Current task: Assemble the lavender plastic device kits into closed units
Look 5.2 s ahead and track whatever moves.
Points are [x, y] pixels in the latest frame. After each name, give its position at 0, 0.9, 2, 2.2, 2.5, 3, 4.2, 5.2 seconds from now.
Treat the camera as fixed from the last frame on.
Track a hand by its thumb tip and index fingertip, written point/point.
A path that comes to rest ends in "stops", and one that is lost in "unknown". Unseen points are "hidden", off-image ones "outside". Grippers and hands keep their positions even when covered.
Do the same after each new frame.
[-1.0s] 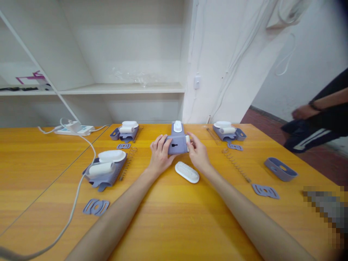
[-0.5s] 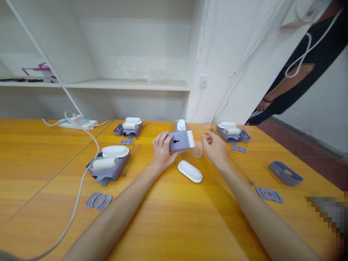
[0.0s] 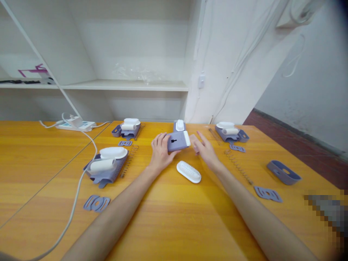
lavender device body with roller: [176, 142] [181, 146] [180, 151] [181, 151] [180, 151] [182, 153] stops
white oval brush: [189, 172] [189, 172] [189, 172] [189, 172] [191, 173] [177, 147] stops
left hand: [179, 151]/[171, 136] [182, 156]/[178, 141] [184, 160]/[181, 146] [184, 161]/[185, 152] [198, 186]/[195, 172] [181, 152]/[181, 143] [177, 148]/[174, 140] [176, 150]/[175, 143]
right hand: [195, 141]/[197, 133] [184, 148]/[191, 135] [186, 149]/[191, 143] [186, 149]/[190, 143] [187, 149]/[191, 143] [187, 149]/[191, 143] [187, 153]/[186, 143] [183, 153]/[183, 144]

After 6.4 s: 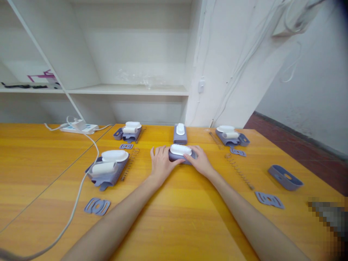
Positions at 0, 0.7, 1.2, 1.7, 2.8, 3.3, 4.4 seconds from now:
left hand: [184, 161]/[173, 149] [182, 160]/[174, 151] [181, 159]/[175, 146] [182, 160]/[172, 144] [182, 160]/[176, 145] [182, 159]/[171, 142] [183, 161]/[177, 146]

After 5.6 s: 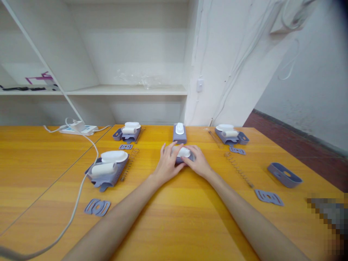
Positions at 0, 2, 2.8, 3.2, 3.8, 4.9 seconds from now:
lavender oval end cap: [285, 175] hidden [207, 160] stops
lavender slotted plate: [269, 197] [269, 197] [269, 197] [258, 196] [206, 192] hidden
metal coil spring: [240, 170] [240, 170] [240, 170] [240, 170] [222, 167] [223, 173]
left hand: [185, 163]/[184, 146] [186, 163]/[177, 144] [187, 162]/[176, 143] [195, 179]/[198, 169] [205, 197]/[201, 193] [187, 175]/[193, 172]

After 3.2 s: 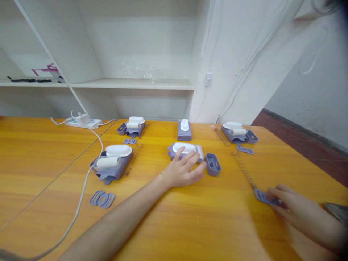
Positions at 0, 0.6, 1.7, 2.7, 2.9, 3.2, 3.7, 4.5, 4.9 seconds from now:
lavender slotted plate: [268, 198] [214, 191] hidden [191, 161] [191, 160] [191, 162] stops
metal coil spring: [245, 171] [229, 166] [232, 173] [219, 169] [218, 168] [216, 170] [216, 169] [213, 175] [211, 177]
left hand: [201, 177]/[205, 166] [212, 196]/[206, 191] [193, 173]/[199, 169] [191, 165]/[194, 155] [193, 166]/[194, 155] [193, 166]/[194, 155] [194, 164]/[194, 156] [190, 165]/[194, 156] [189, 166]/[194, 158]
right hand: [263, 203]/[264, 208] [227, 157]/[229, 149] [207, 158]/[204, 164] [196, 162]/[195, 159] [195, 162]/[195, 159] [193, 165]/[193, 159] [193, 165]/[194, 159] [192, 167]/[192, 160] [193, 168]/[191, 160]

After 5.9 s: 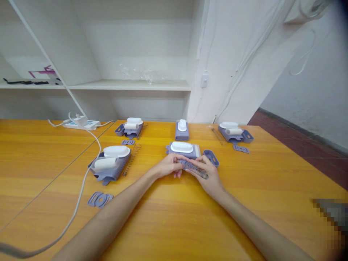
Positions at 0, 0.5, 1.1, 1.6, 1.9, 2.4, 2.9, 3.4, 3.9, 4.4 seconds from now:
metal coil spring: [196, 170] [196, 166] [201, 161] [201, 164] [199, 158] [198, 155] [198, 156] [199, 157] [199, 156] [198, 151]
left hand: [188, 167]/[192, 163] [187, 165]/[191, 160] [188, 164]/[190, 160] [190, 160]/[190, 158] [189, 158]/[187, 153] [187, 156]/[185, 151] [188, 156]/[186, 151] [187, 158]/[187, 149] [185, 158]/[188, 150] [186, 155]/[184, 152]
right hand: [189, 168]/[186, 161] [190, 167]/[188, 161] [190, 167]/[191, 160] [190, 165]/[190, 162] [188, 162]/[188, 160] stops

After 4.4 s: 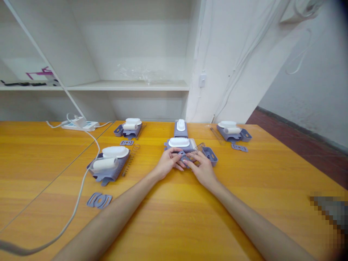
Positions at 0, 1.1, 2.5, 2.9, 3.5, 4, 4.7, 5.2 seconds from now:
metal coil spring: [196, 151] [196, 154] [187, 146] [183, 145] [198, 154] [196, 150] [192, 148] [185, 167]
left hand: [184, 154]/[182, 152] [184, 159]/[186, 151] [184, 158]/[185, 149] [184, 158]/[185, 149] [186, 162]/[188, 153] [186, 162]/[187, 150] [184, 156]/[183, 155] [182, 154]/[183, 150]
right hand: [185, 160]/[184, 156] [187, 160]/[185, 157] [190, 156]/[189, 158] [189, 157]/[189, 158] [189, 160]/[191, 158] [190, 158]/[191, 156] [188, 161]/[186, 154] [189, 164]/[190, 150]

